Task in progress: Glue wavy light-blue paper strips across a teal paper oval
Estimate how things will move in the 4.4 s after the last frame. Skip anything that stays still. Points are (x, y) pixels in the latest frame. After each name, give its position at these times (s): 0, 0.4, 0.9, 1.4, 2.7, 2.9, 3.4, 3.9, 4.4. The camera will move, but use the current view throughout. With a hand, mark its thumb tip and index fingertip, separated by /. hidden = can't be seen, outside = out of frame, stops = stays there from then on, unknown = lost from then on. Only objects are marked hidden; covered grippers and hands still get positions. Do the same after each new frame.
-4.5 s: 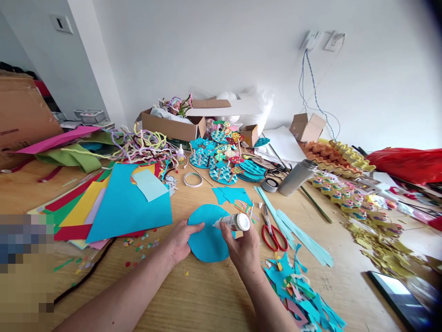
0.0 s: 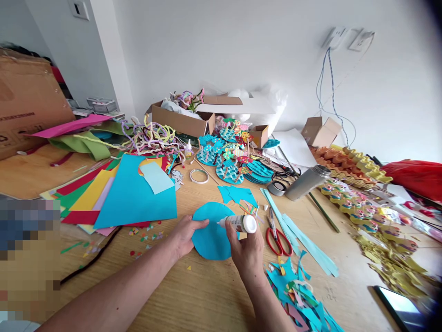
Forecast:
teal paper oval: (215, 231) (215, 231) (215, 231) (214, 231) (211, 220) stops
left hand: (215, 219)/(214, 216) (215, 220)/(215, 217) (215, 219)/(215, 217) (215, 220)/(215, 217) (209, 210)/(210, 208) stops

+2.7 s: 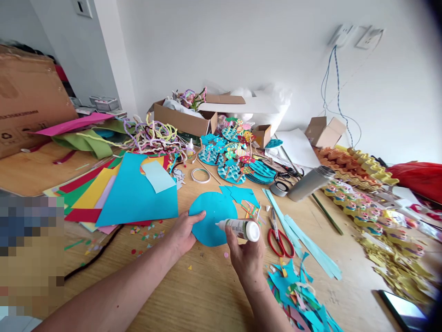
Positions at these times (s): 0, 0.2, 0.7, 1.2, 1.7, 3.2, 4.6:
white glue bottle: (240, 229) (237, 228) (235, 227) (234, 228) (234, 227) (235, 227) (258, 221)
right hand: (228, 227)/(235, 226) (226, 227)/(233, 228) (225, 227)/(232, 229) (224, 228)/(232, 230) (224, 227)/(232, 231) (224, 228)/(232, 231) (248, 218)/(254, 220)

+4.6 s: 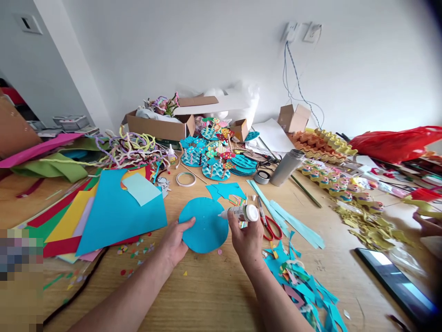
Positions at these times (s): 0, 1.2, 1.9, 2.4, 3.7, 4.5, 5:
white glue bottle: (241, 213) (236, 215) (236, 215) (239, 216) (232, 218) stops
right hand: (231, 212)/(237, 213) (225, 214)/(233, 218) (225, 215)/(232, 217) (229, 214)/(236, 216) (221, 219)/(229, 219) stops

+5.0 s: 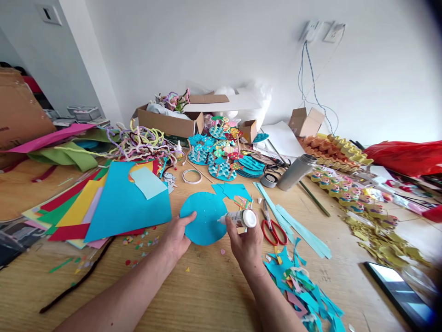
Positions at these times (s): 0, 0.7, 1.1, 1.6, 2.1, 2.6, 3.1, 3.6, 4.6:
white glue bottle: (240, 219) (248, 215) (247, 215) (247, 215) (248, 214) (248, 214) (249, 215) (252, 214) (252, 214)
right hand: (228, 218)/(236, 218) (239, 213)/(245, 217) (238, 212)/(244, 216) (238, 212)/(244, 217) (239, 212)/(245, 217) (238, 212)/(244, 218) (239, 213)/(246, 217) (242, 211)/(248, 216) (243, 211)/(249, 217)

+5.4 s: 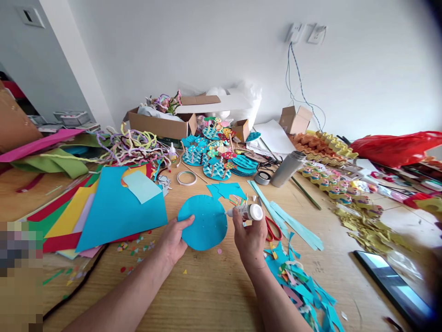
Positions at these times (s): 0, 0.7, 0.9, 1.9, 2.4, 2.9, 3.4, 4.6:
teal paper oval: (202, 222) (202, 222) (202, 222) (203, 224) (202, 223) (202, 222) (211, 241) (210, 229)
white glue bottle: (246, 212) (248, 213) (246, 213) (238, 215) (225, 223) (227, 222) (245, 208) (240, 207)
left hand: (197, 215)/(197, 209) (197, 214)/(197, 208) (197, 214)/(197, 208) (198, 215)/(199, 211) (197, 215)/(199, 209) (197, 214)/(198, 211) (198, 231)/(202, 223) (193, 216)/(199, 209)
right hand: (236, 209)/(243, 214) (237, 210)/(244, 213) (237, 210)/(243, 215) (227, 215)/(235, 215) (214, 226)/(222, 228) (216, 224)/(223, 225) (250, 202)/(248, 205) (244, 201)/(243, 204)

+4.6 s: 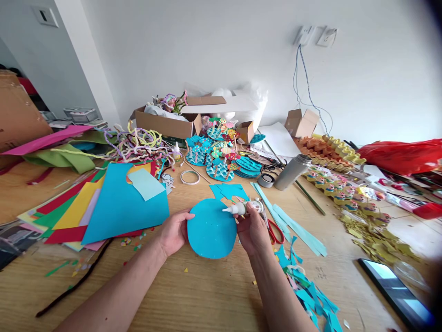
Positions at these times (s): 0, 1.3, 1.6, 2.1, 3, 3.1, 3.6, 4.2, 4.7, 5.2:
teal paper oval: (212, 229) (217, 213) (208, 213) (202, 208) stops
white glue bottle: (243, 208) (249, 212) (245, 211) (252, 214) stops
left hand: (196, 215)/(202, 208) (211, 224)/(216, 209) (208, 220)/(206, 208) (201, 217)/(199, 204) stops
right hand: (248, 202)/(246, 205) (251, 205)/(251, 207) (248, 206)/(245, 210) (242, 209)/(246, 211) (239, 212)/(248, 216) (239, 212)/(248, 216) (238, 212)/(248, 215) (238, 212)/(247, 212) (239, 212)/(247, 212) (239, 212)/(246, 216)

